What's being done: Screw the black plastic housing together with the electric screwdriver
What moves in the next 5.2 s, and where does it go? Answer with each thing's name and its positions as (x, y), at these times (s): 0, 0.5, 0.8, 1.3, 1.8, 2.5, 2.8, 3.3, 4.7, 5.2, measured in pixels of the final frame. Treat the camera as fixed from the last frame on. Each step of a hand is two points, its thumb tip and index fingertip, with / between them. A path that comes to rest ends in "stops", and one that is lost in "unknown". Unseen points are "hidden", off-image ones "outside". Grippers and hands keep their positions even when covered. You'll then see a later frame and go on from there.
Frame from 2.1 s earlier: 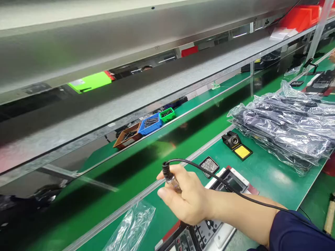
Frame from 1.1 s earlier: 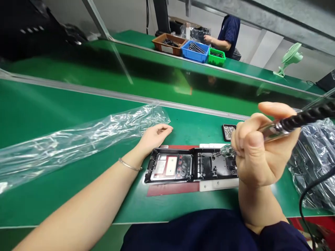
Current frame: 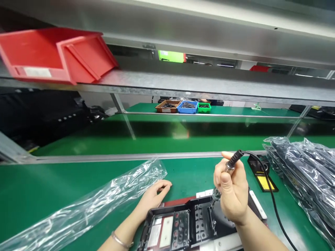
corded soldering iron / screwdriver tool with clear handle: (226, 175) (230, 173) (228, 174) (230, 173) (233, 172) (232, 174) stops

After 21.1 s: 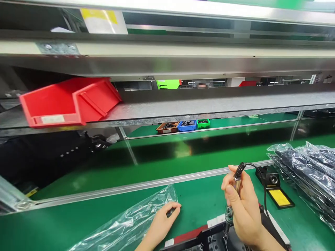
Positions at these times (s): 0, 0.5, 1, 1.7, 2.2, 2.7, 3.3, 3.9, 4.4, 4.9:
corded soldering iron / screwdriver tool with clear handle: (234, 193) (234, 194) (234, 196) (229, 203) (223, 206) (217, 209) (236, 195) stops
left hand: (181, 205)/(179, 208) (185, 208)/(183, 211) (186, 209)/(185, 215) (190, 209)/(188, 211) (189, 211)/(190, 212) (191, 214)/(189, 213) (189, 215)/(188, 214) stops
right hand: (230, 183)/(228, 171) (232, 188)/(228, 178) (231, 190)/(227, 179) (229, 188)/(230, 176) unknown

